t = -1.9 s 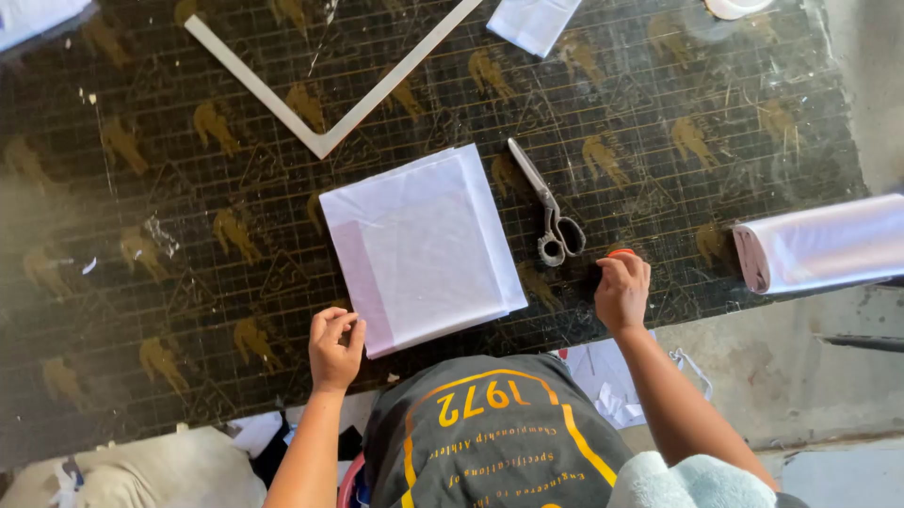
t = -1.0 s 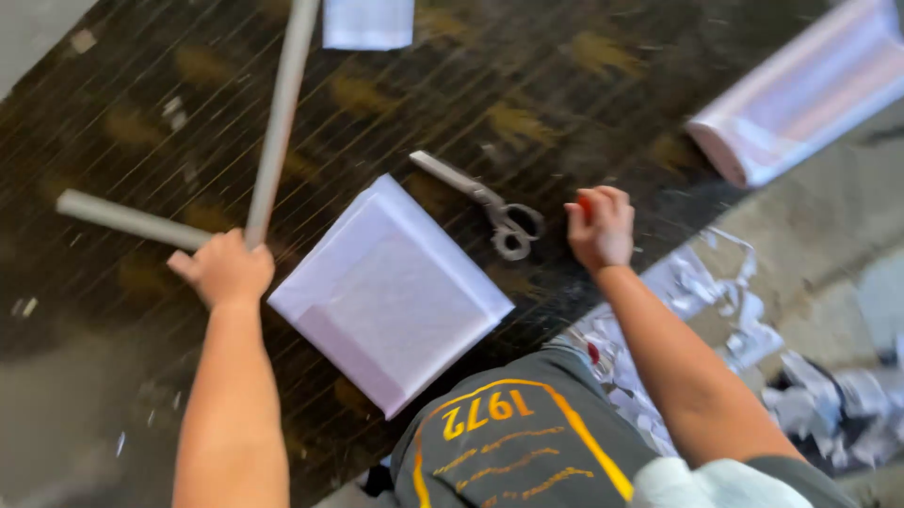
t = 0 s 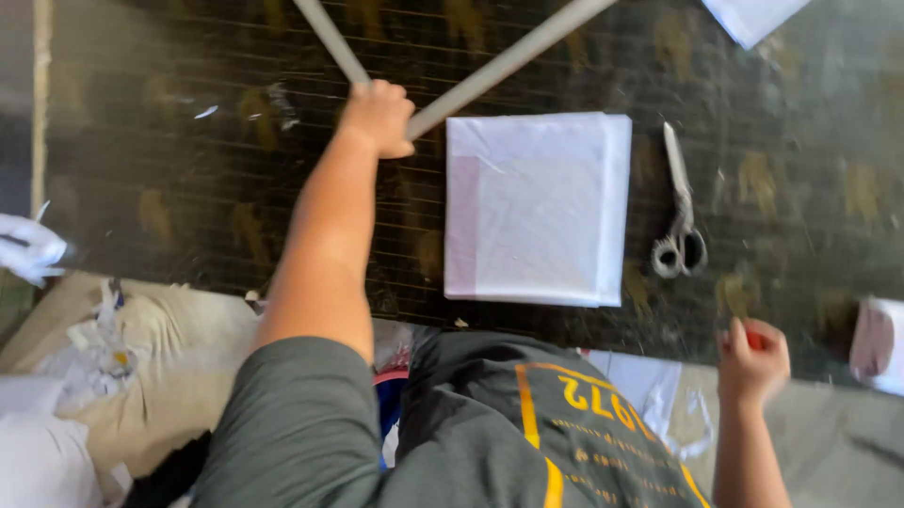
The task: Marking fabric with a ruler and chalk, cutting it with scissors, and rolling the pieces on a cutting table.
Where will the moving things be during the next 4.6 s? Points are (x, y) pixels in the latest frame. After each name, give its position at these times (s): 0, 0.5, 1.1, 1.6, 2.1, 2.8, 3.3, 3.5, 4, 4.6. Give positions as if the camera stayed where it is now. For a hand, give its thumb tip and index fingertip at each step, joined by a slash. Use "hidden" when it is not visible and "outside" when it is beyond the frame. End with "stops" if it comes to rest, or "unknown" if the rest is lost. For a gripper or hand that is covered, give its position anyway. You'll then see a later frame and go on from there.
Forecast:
L-shaped metal ruler: (417, 127) outside (392, 78) (433, 143) (440, 137) stops
red tailor's chalk: (754, 339) (639, 360) (468, 392) (467, 373) (466, 359) (463, 355) (461, 353) (461, 354) (465, 271) (471, 164)
left hand: (410, 148)/(404, 119) outside (416, 102)/(396, 89) (448, 230)/(452, 181) (452, 222)/(448, 168) (446, 225)/(439, 166) (445, 221)/(444, 169) stops
right hand: (736, 324)/(741, 329) (612, 353)/(616, 361) (450, 371)/(454, 374) (450, 340)/(450, 341) (453, 341)/(455, 343) (449, 340)/(451, 344) (447, 340)/(449, 344) (448, 342)/(451, 345) (468, 348)/(470, 343) (469, 169)/(474, 162)

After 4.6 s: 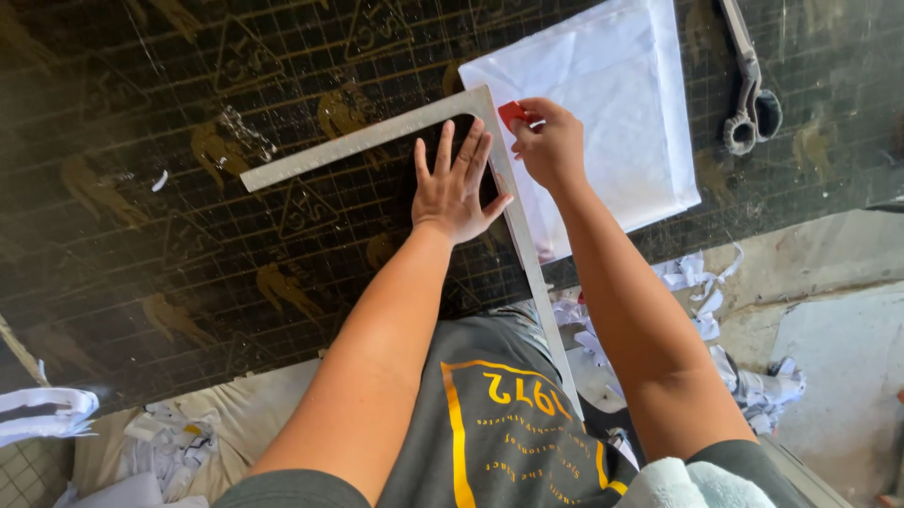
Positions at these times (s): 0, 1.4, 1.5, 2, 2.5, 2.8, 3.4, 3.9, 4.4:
L-shaped metal ruler: (479, 99) (511, 98) (590, 180) (623, 202) (631, 202) (635, 201) (641, 204) (654, 202) (660, 201)
red tailor's chalk: (513, 114) (703, 384) (796, 475) (634, 381) (645, 380) (635, 378) (632, 380) (628, 392) (625, 391)
left hand: (510, 198)/(488, 134) (523, 125)/(537, 122) (525, 114)/(546, 106) (625, 173)/(612, 175) (634, 169)/(623, 178) (636, 170)/(626, 178) (643, 171)/(631, 177) (654, 170)/(641, 179) (661, 170)/(646, 179)
right hand: (513, 122)/(516, 110) (710, 394)/(716, 395) (792, 473)/(812, 488) (633, 383)/(637, 380) (646, 386)/(647, 385) (636, 383)/(637, 381) (633, 386)/(633, 384) (628, 397)/(629, 396) (626, 396)/(626, 396)

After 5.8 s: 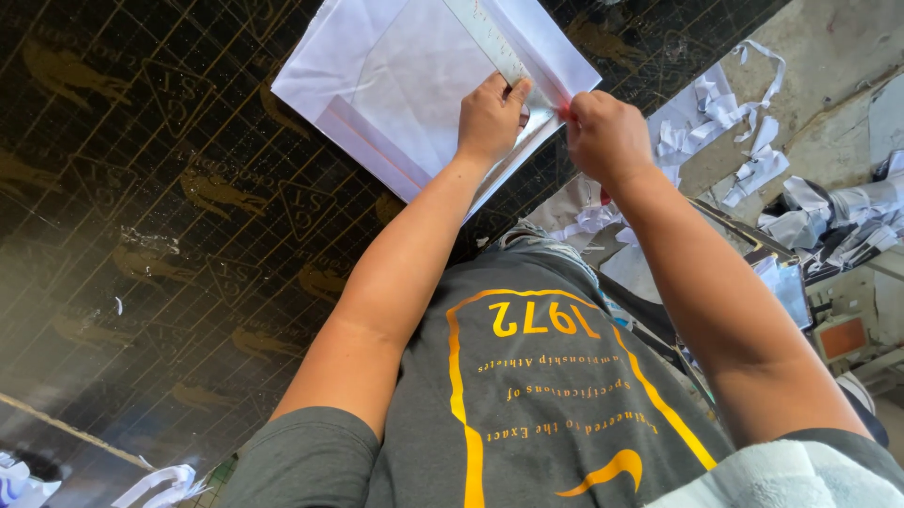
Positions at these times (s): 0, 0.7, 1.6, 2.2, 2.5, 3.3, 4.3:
L-shaped metal ruler: (544, 110) outside outside outside outside (458, 1) outside
red tailor's chalk: (565, 113) (563, 164) (574, 176) (579, 185) (577, 186) (579, 188) (572, 182)
left hand: (527, 83)/(521, 102) (487, 1)/(479, 3) (304, 154)/(292, 170) (317, 159)/(304, 173) (317, 161)/(306, 175) (319, 161)/(307, 177) (307, 158)/(296, 175)
right hand: (597, 127)/(586, 137) (568, 165)/(571, 164) (572, 182)/(585, 180) (576, 190)/(588, 190) (576, 190)/(589, 190) (577, 193)/(588, 193) (571, 189)/(583, 188)

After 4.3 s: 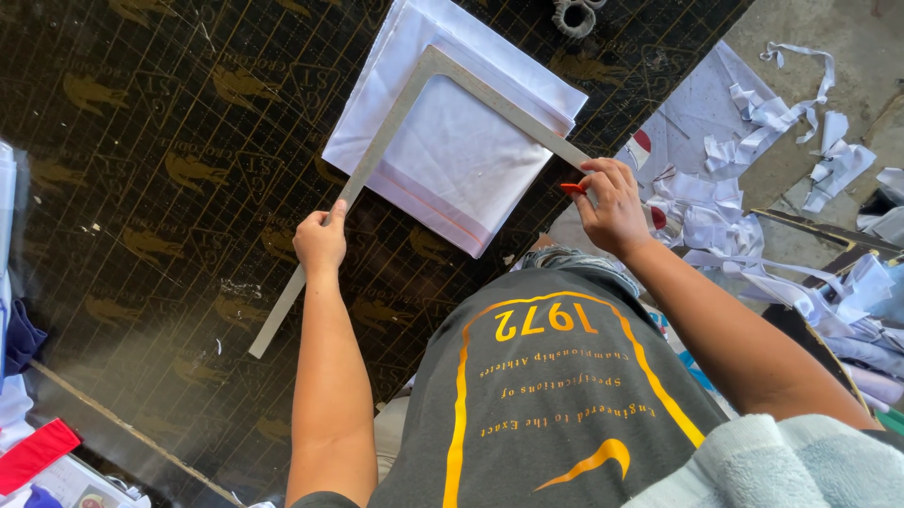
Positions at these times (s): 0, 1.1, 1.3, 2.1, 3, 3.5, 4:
L-shaped metal ruler: (432, 58) (434, 61) (433, 60) (424, 60) (419, 60) (394, 123) (400, 116)
red tailor's chalk: (572, 188) (577, 186) (577, 185) (574, 185) (485, 79) (379, 94) (371, 104)
left hand: (344, 204)/(339, 220) (349, 211)/(333, 225) (349, 211)/(333, 224) (434, 156)/(414, 143) (501, 116)/(447, 77) (493, 118)/(455, 87) (492, 119)/(460, 91)
right hand: (572, 194)/(583, 191) (577, 191)/(587, 188) (576, 191)/(586, 188) (573, 190)/(583, 189) (485, 85)/(487, 80) (386, 93)/(389, 90) (375, 97)/(373, 101)

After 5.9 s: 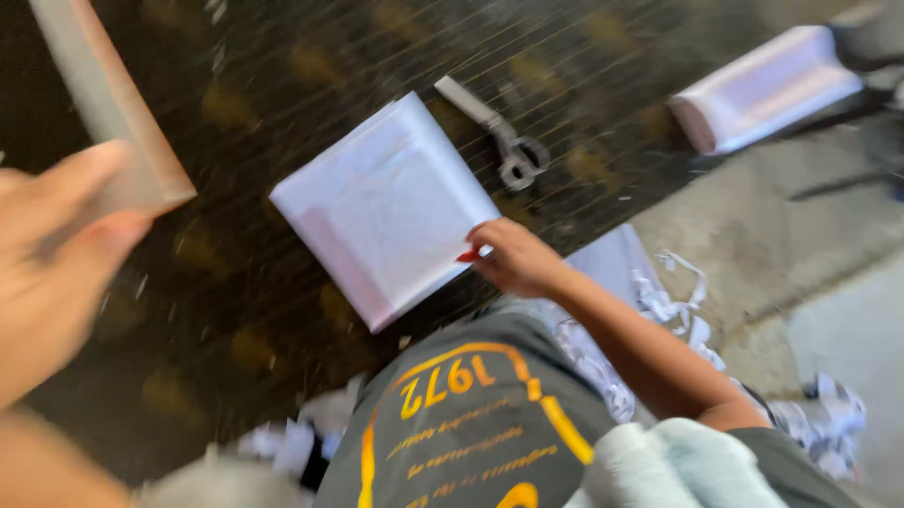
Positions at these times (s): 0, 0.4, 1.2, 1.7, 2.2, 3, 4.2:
L-shaped metal ruler: hidden (344, 298) (367, 320) (369, 323) (369, 321) (372, 320) (307, 254)
red tailor's chalk: (469, 255) (426, 309) (405, 335) (402, 334) (342, 236) (323, 235) (303, 220)
right hand: (464, 262)/(470, 253) (434, 308)/(430, 299) (409, 331)/(407, 327) (409, 326)/(404, 324) (350, 241)/(338, 236) (328, 231)/(317, 236) (312, 223)/(301, 224)

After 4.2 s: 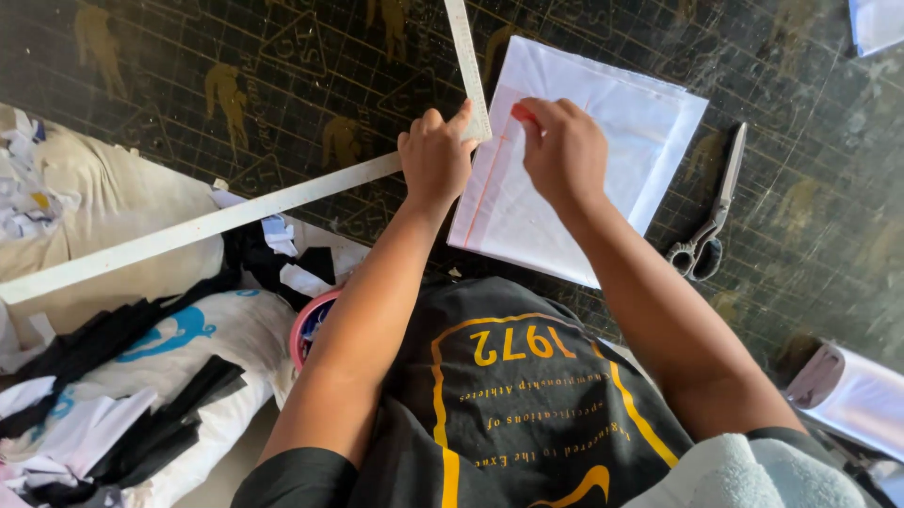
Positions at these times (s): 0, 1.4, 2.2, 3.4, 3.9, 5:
L-shaped metal ruler: (479, 130) (420, 137) (617, 127) (612, 125) (607, 122) (609, 110)
red tailor's chalk: (524, 113) (431, 272) (652, 336) (682, 253) (509, 131) (644, 371)
left hand: (473, 144)/(468, 106) (486, 46)/outside (550, 215)/(541, 179) (595, 198)/(574, 143) (591, 194)/(568, 148) (591, 205)/(576, 154)
right hand: (527, 125)/(519, 114) (434, 273)/(442, 254) (655, 342)/(657, 340) (672, 257)/(684, 260) (519, 133)/(509, 127) (643, 376)/(645, 370)

